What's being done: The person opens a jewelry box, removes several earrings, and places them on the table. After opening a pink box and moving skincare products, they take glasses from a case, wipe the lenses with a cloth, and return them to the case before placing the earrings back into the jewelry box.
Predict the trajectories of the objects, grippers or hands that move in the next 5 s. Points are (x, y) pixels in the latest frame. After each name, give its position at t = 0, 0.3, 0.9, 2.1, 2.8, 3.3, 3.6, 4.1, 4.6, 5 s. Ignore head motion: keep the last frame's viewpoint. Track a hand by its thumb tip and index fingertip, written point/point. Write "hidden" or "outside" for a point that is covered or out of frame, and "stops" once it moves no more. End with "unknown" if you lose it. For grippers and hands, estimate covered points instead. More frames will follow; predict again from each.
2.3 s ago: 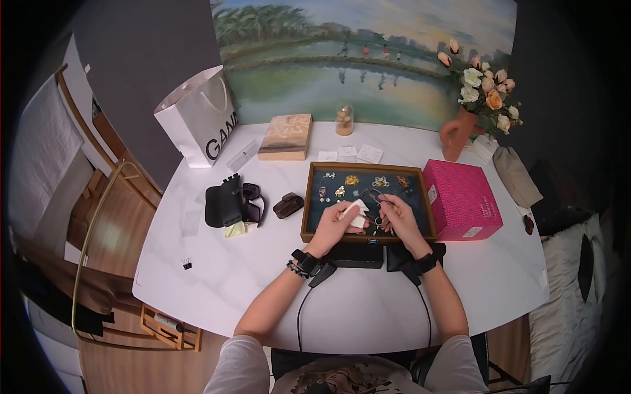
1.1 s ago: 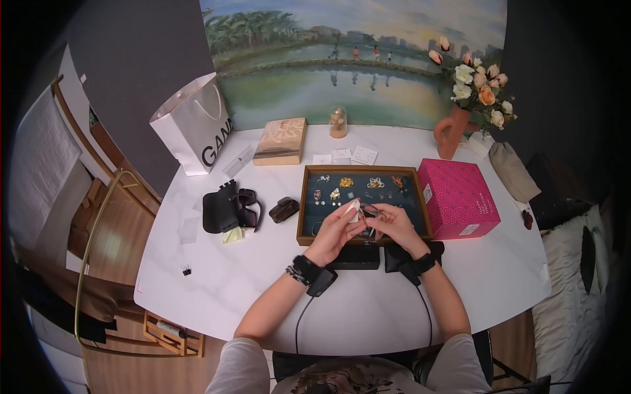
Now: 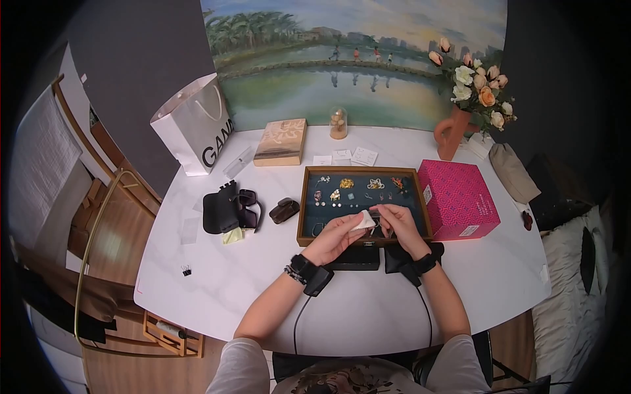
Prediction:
white cleaning cloth: (364, 221) (361, 216) (348, 212) (364, 218) (363, 219) (361, 219) (350, 215) (359, 229) (358, 221) (365, 218)
left hand: (359, 214)/(368, 218) (354, 211)/(363, 215) (349, 215)/(361, 213) (346, 207)/(355, 211) (345, 206)/(354, 211) (348, 207)/(356, 209) (344, 206)/(351, 207) (352, 217)/(354, 213) (349, 214)/(355, 212) (349, 207)/(359, 209)

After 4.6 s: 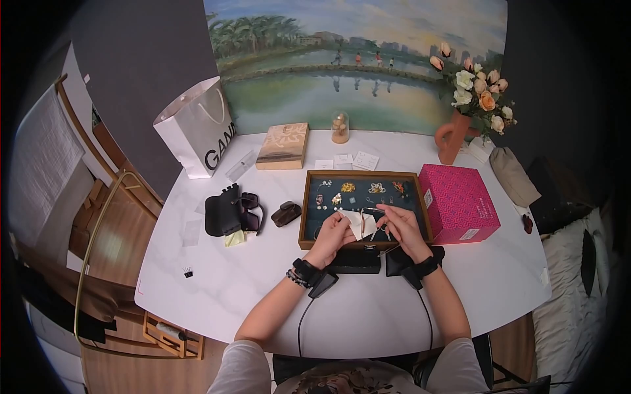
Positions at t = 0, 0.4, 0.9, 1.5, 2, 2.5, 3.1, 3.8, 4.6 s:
left hand: (351, 217)/(357, 216) (350, 211)/(360, 212) (359, 216)/(369, 223) (358, 215)/(365, 223) (359, 217)/(367, 217) (359, 217)/(365, 224) (356, 214)/(364, 222) (354, 210)/(363, 217) (361, 216)/(370, 222)

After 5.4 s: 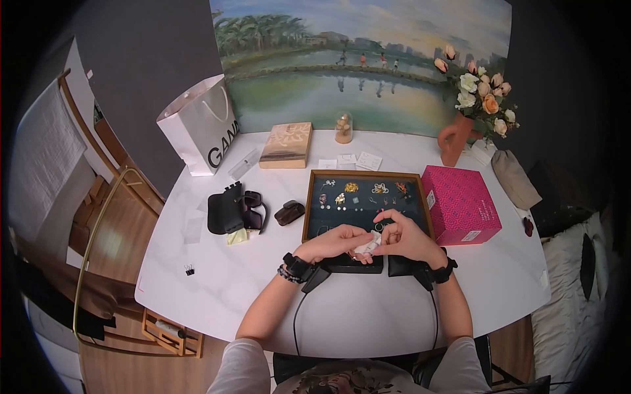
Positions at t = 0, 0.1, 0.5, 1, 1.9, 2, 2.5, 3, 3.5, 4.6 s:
white cleaning cloth: (369, 244) (367, 251) (372, 237) (372, 239) (372, 218) (371, 219) (364, 223) (380, 285) stops
thin-framed folding glasses: (380, 229) (379, 230) (378, 230) (379, 232) (377, 211) (377, 211) (377, 214) (384, 212) (379, 216) (395, 219)
left hand: (371, 236)/(372, 250) (373, 240)/(373, 255) (371, 239)/(374, 244) (372, 238)/(376, 243) (366, 216)/(375, 217) (368, 218)/(376, 218) (362, 212)/(368, 216) (366, 213)/(360, 212) (380, 252)/(378, 207) (384, 243)/(390, 228)
right hand: (376, 251)/(376, 224) (375, 249)/(377, 224) (376, 245)/(380, 225) (377, 243)/(382, 232) (378, 224)/(379, 216) (379, 224)/(381, 220) (380, 227)/(386, 225) (409, 206)/(398, 208) (407, 208)/(397, 200) (401, 214)/(410, 192)

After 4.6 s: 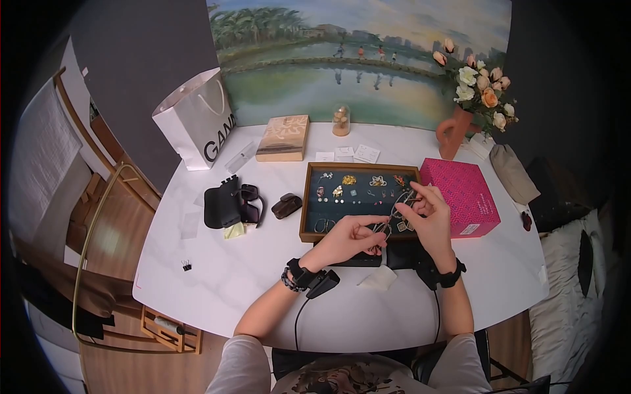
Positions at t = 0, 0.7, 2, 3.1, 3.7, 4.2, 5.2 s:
thin-framed folding glasses: (394, 212) (376, 213) (374, 215) (377, 214) hidden hidden hidden
small brown leather glasses case: (287, 206) (287, 206) (307, 187) (366, 223) (367, 221) (370, 215) (292, 206)
left hand: (383, 236)/(390, 220) (366, 210)/(369, 195) (316, 182)/(310, 174) (363, 205)/(354, 206) (362, 204)/(355, 209) (368, 205)/(373, 192) (290, 194)/(285, 189)
right hand: (401, 206)/(409, 184) (378, 228)/(380, 211) (383, 221)/(384, 205) (383, 218)/(386, 200) (370, 238)/(373, 214) (373, 226)/(373, 204) (367, 260)/(371, 258)

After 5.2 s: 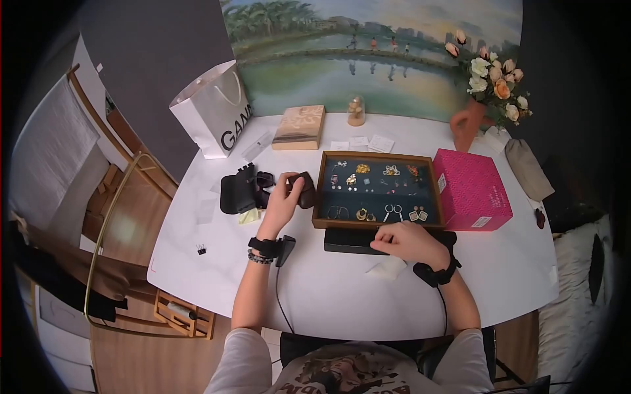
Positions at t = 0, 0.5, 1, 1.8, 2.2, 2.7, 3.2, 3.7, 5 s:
white cleaning cloth: (387, 268) (387, 268) (381, 274) (364, 222) (380, 191) (382, 182) (385, 180) (380, 186) (375, 184)
small brown leather glasses case: (304, 190) (301, 217) stops
black sunglasses: (265, 188) (264, 181) (274, 190) (363, 171) (370, 205) (374, 204) (382, 191) (380, 190) (373, 187)
left hand: (303, 180)/(298, 175) (285, 191)/(279, 189) (280, 203)/(263, 191) (365, 172)/(369, 162) (359, 170)/(384, 177) (370, 179)/(386, 191) (372, 183)/(380, 185) (366, 182)/(374, 195) (373, 181)/(379, 185)
right hand: (375, 246)/(380, 245) (380, 266)/(379, 255) (385, 268)/(383, 264) (370, 212)/(368, 207) (389, 185)/(387, 181) (404, 173)/(413, 173) (394, 177)/(390, 182) (388, 181)/(379, 183) (383, 185)/(379, 186)

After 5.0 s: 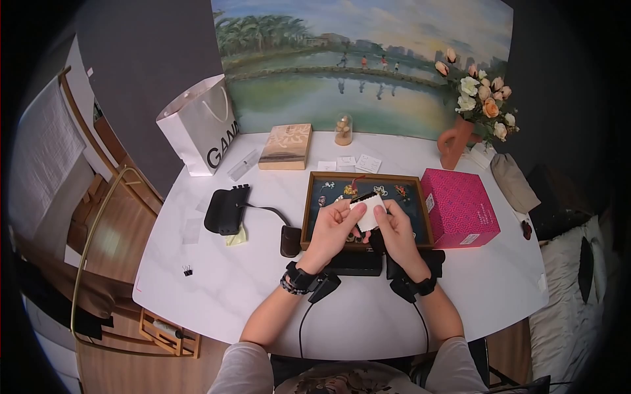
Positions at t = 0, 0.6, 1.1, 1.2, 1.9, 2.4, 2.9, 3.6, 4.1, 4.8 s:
white cleaning cloth: (370, 213) (373, 212) (377, 213) (378, 214) (385, 216) (384, 215) (392, 205) hidden hidden hidden
black sunglasses: (369, 217) (371, 218) (377, 218) (377, 217) (385, 221) (382, 220) (377, 219) stops
left hand: (365, 206)/(371, 210) (364, 209)/(369, 212) (360, 205)/(371, 216) (359, 205)/(370, 217) (370, 213)/(380, 222) (370, 210)/(378, 212) (358, 203)/(364, 202) stops
right hand: (375, 210)/(370, 210) (374, 214)/(368, 216) (375, 212)/(370, 214) (375, 210)/(370, 212) (377, 210)/(374, 213) (376, 214)/(373, 214) (389, 204)/(378, 204) (395, 198)/(375, 205) (376, 211)/(368, 209) (376, 220)/(369, 218)

